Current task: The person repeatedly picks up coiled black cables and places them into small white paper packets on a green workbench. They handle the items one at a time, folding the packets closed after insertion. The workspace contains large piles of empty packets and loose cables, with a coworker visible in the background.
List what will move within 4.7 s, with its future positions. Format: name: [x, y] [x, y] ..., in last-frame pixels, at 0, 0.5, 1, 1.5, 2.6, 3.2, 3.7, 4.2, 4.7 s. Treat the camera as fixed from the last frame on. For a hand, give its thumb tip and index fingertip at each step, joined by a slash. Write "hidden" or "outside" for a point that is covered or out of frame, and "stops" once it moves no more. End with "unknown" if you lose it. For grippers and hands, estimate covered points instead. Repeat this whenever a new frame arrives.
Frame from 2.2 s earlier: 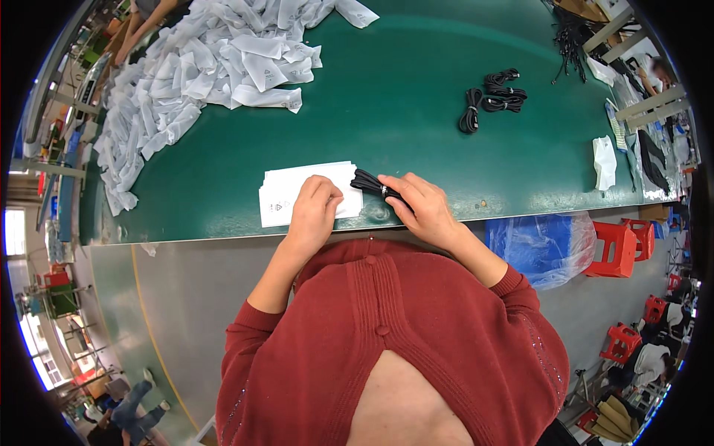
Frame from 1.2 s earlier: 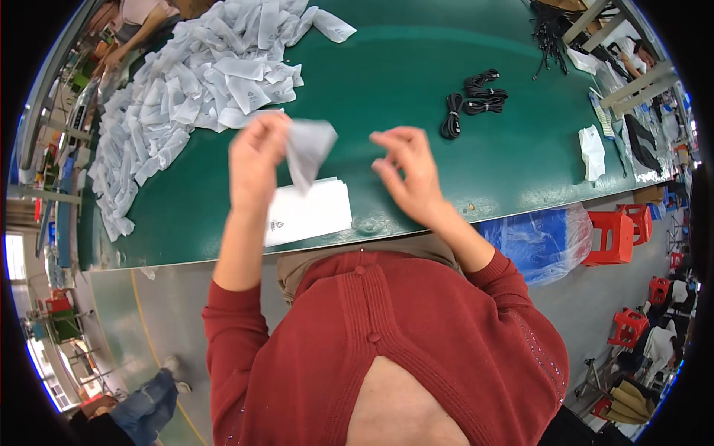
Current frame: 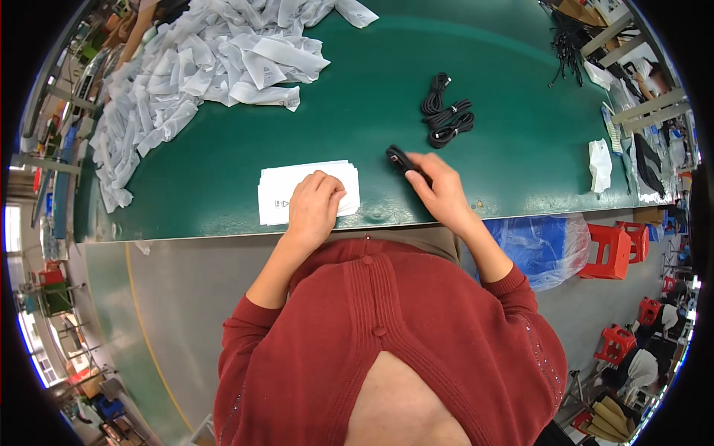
coiled black cable: [408, 167] [380, 189] [375, 198] [376, 208] [356, 182] hidden hidden hidden hidden
coiled black cable: [452, 130] [452, 130] [452, 130] [452, 130] [452, 130] [467, 134] [397, 178] [378, 199] [379, 191]
small white packet: [308, 195] [308, 195] [309, 196] [318, 211] [338, 187] [272, 62] stops
small white packet: hidden hidden hidden hidden hidden [308, 193] [308, 194] [309, 194] [311, 178]
left hand: [341, 194]/[338, 189] [338, 190]/[336, 188] [337, 186]/[335, 185] [347, 199]/[347, 197] [341, 162]/[342, 166] [340, 190]/[339, 179] [337, 191]/[334, 189] [345, 193]/[345, 191] [335, 178]/[333, 175]
right hand: [408, 176]/[408, 156] [384, 199]/[375, 173] [387, 204]/[366, 195] [377, 184]/[380, 197] [357, 195]/[368, 167] [460, 148]/[474, 141] [403, 183]/[405, 169] [378, 203]/[375, 195] [384, 202]/[385, 184]

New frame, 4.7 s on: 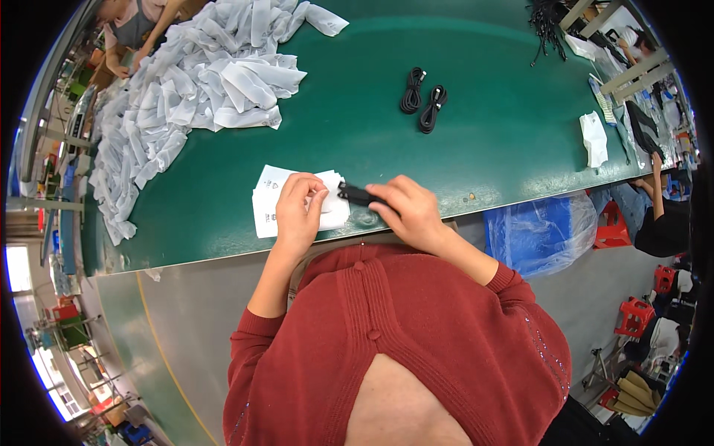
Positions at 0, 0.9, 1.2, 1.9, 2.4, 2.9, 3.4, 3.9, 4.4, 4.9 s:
coiled black cable: [433, 108] [433, 108] [433, 108] [455, 117] [375, 192] [372, 209] [305, 160] hidden hidden hidden
coiled black cable: [413, 90] [413, 90] [413, 90] [413, 90] [413, 90] [413, 90] [413, 90] [411, 131] [412, 149] [365, 196]
small white packet: [301, 192] [302, 206] [317, 188] [271, 79] [271, 79] [271, 79] [271, 79] hidden hidden hidden
small white packet: hidden hidden hidden [300, 206] [305, 215] [307, 212] [303, 157] [256, 107] stops
left hand: [324, 189]/[321, 187] [332, 198]/[328, 195] [341, 197]/[338, 195] [328, 208]/[326, 190] [327, 200]/[325, 199] [340, 205]/[338, 203] [278, 131]/[280, 132] [333, 206]/[329, 194] [332, 203]/[328, 200] [330, 197]/[325, 196]
right hand: [373, 207]/[372, 189] [372, 214]/[368, 199] [362, 197]/[360, 179] [459, 128]/[469, 120] [393, 201]/[392, 186] [381, 207]/[380, 202] [374, 151]/[367, 128] [409, 129]/[417, 122] [415, 159]/[417, 139] [374, 201]/[364, 184]

